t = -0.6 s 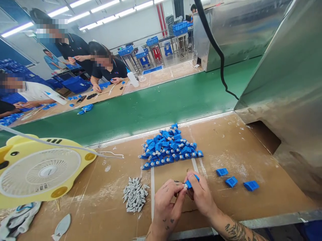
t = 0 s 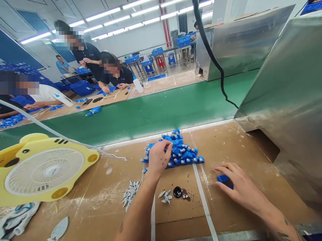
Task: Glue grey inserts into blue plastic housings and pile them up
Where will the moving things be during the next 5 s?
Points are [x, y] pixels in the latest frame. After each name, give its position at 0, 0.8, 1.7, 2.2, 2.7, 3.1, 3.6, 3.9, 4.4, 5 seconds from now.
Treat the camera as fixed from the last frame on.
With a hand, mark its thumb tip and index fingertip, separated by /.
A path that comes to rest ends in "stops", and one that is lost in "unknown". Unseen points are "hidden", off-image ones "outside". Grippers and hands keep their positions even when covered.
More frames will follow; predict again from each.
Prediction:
blue plastic housing: [223, 179] [215, 182] [207, 193] [213, 195] [212, 191] [203, 186] [198, 191] [196, 183] hidden hidden
blue plastic housing: [233, 189] [233, 189] [233, 189] [233, 189] [233, 189] [233, 189] [233, 189] [233, 189] [232, 190] [214, 183]
small grey insert: hidden hidden [171, 194] [175, 193] [182, 194] [190, 194] [193, 195] [189, 186] hidden hidden
left hand: [170, 145]/[173, 148] [144, 196]/[150, 194] [171, 191]/[168, 199] [173, 192]/[175, 197] [174, 195]/[175, 206] [183, 194]/[188, 198] [188, 198]/[194, 200] [183, 185]/[189, 190] [184, 140]/[185, 145] [140, 196]/[145, 195]
right hand: [217, 180]/[213, 173] [206, 182]/[214, 185] [201, 184]/[204, 192] [205, 177]/[208, 193] [205, 178]/[207, 194] [197, 173]/[199, 188] [191, 177]/[194, 190] [196, 180]/[189, 181] [228, 189]/[219, 187] [210, 187]/[208, 183]

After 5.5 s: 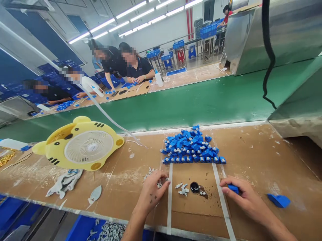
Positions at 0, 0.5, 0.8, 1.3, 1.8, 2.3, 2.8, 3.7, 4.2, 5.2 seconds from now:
blue plastic housing: [232, 189] [231, 189] [231, 188] [231, 186] [217, 186] [217, 172] [212, 136] hidden hidden hidden
blue plastic housing: [279, 200] [279, 200] [279, 200] [279, 200] [279, 200] [279, 200] [275, 199] [254, 187] [244, 194] [227, 182]
small grey insert: [168, 180] [188, 185] [193, 190] [200, 188] [209, 190] [208, 173] hidden hidden hidden hidden
small grey insert: hidden hidden hidden hidden hidden hidden hidden hidden [167, 176] [211, 188]
left hand: [167, 180]/[168, 181] [188, 185]/[192, 185] [191, 187]/[195, 192] [197, 187]/[199, 191] [206, 190]/[210, 194] [206, 170]/[208, 175] [208, 135]/[211, 137] [156, 171]/[159, 172] [166, 175]/[168, 177] [205, 188]/[209, 193]
right hand: [220, 187]/[220, 191] [216, 184]/[222, 196] [216, 184]/[220, 194] [220, 173]/[221, 186] [211, 171]/[209, 185] [219, 175]/[213, 174] [263, 192]/[256, 189] [250, 177]/[243, 180] [238, 180]/[230, 188] [222, 171]/[217, 181]

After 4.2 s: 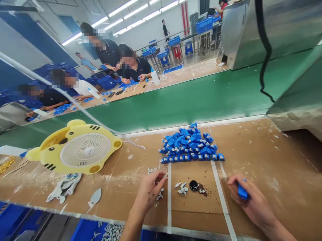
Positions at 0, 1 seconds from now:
blue plastic housing: [242, 191] [226, 180]
small grey insert: [166, 175] [209, 187]
left hand: [165, 175]/[167, 176] [203, 187]/[207, 191]
right hand: [236, 177]/[229, 185] [220, 169]/[216, 178]

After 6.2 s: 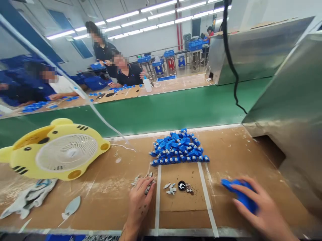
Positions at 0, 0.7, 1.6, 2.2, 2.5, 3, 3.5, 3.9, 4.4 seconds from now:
handful of blue plastic housings: [242, 194] [216, 172] [227, 176] stops
blue plastic housing: hidden hidden [208, 186] [202, 180] [199, 182] [191, 171] [180, 145] hidden hidden
small grey insert: hidden [176, 184] [179, 187] [189, 186] [194, 186] [185, 172] hidden hidden hidden
left hand: [152, 183]/[156, 180] [173, 184]/[177, 187] [176, 187]/[178, 193] [185, 186]/[187, 191] [190, 186]/[194, 190] [182, 170]/[186, 173] [181, 143]/[184, 143] [144, 176]/[146, 178] [150, 172]/[153, 173]
right hand: [226, 193]/[222, 184] [213, 176]/[206, 176] [203, 177]/[200, 189] [201, 171]/[198, 182] [195, 172]/[195, 185] [199, 174]/[196, 174] [219, 173]/[215, 168] [220, 172]/[217, 168] [220, 172]/[216, 162]

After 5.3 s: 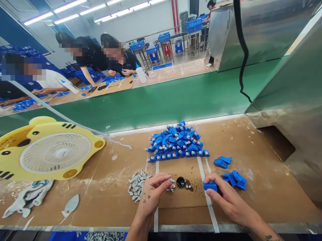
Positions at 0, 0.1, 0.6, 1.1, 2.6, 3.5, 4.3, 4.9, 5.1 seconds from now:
blue plastic housing: [210, 187] [215, 186] [211, 189] [208, 190] [198, 180] [181, 155] [228, 204] outside outside
small grey insert: [172, 180] [173, 181] [174, 182] hidden [191, 185] [173, 155] [224, 198] [229, 236] [231, 238]
left hand: [173, 180]/[172, 178] [173, 181]/[173, 178] [173, 180]/[173, 185] [163, 174]/[164, 179] [187, 187]/[192, 187] [175, 153]/[172, 157] [195, 176]/[192, 182] [191, 183]/[188, 194] [188, 182]/[187, 194]
right hand: [207, 187]/[202, 183] [210, 186]/[203, 184] [205, 190]/[198, 187] [202, 186]/[195, 188] [193, 169]/[192, 183] [218, 164]/[216, 162] [208, 203]/[219, 210] [217, 239]/outside [216, 239]/outside

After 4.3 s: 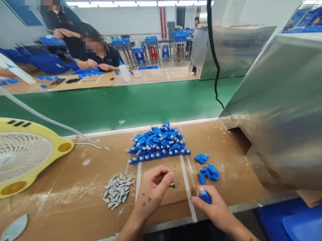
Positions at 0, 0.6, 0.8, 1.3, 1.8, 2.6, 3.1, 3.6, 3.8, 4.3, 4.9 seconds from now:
blue plastic housing: [205, 195] [209, 236] [210, 238] [209, 235] [210, 236] [161, 181] [125, 158] hidden hidden hidden hidden
small grey insert: [202, 191] [206, 227] [207, 229] [206, 228] [207, 230] [155, 179] hidden hidden hidden hidden hidden
left hand: [176, 172]/[174, 179] [172, 180]/[170, 192] [170, 179]/[169, 192] [166, 184]/[167, 195] [170, 185]/[171, 196] [159, 184]/[160, 182] [123, 162]/[127, 160] [109, 175]/[115, 171] [117, 180]/[119, 182] [125, 172]/[130, 173] [125, 181]/[132, 180]
right hand: [188, 198]/[197, 203] [195, 232]/outside [195, 232]/outside [195, 233]/outside [194, 234]/outside [181, 194]/[176, 176] unknown

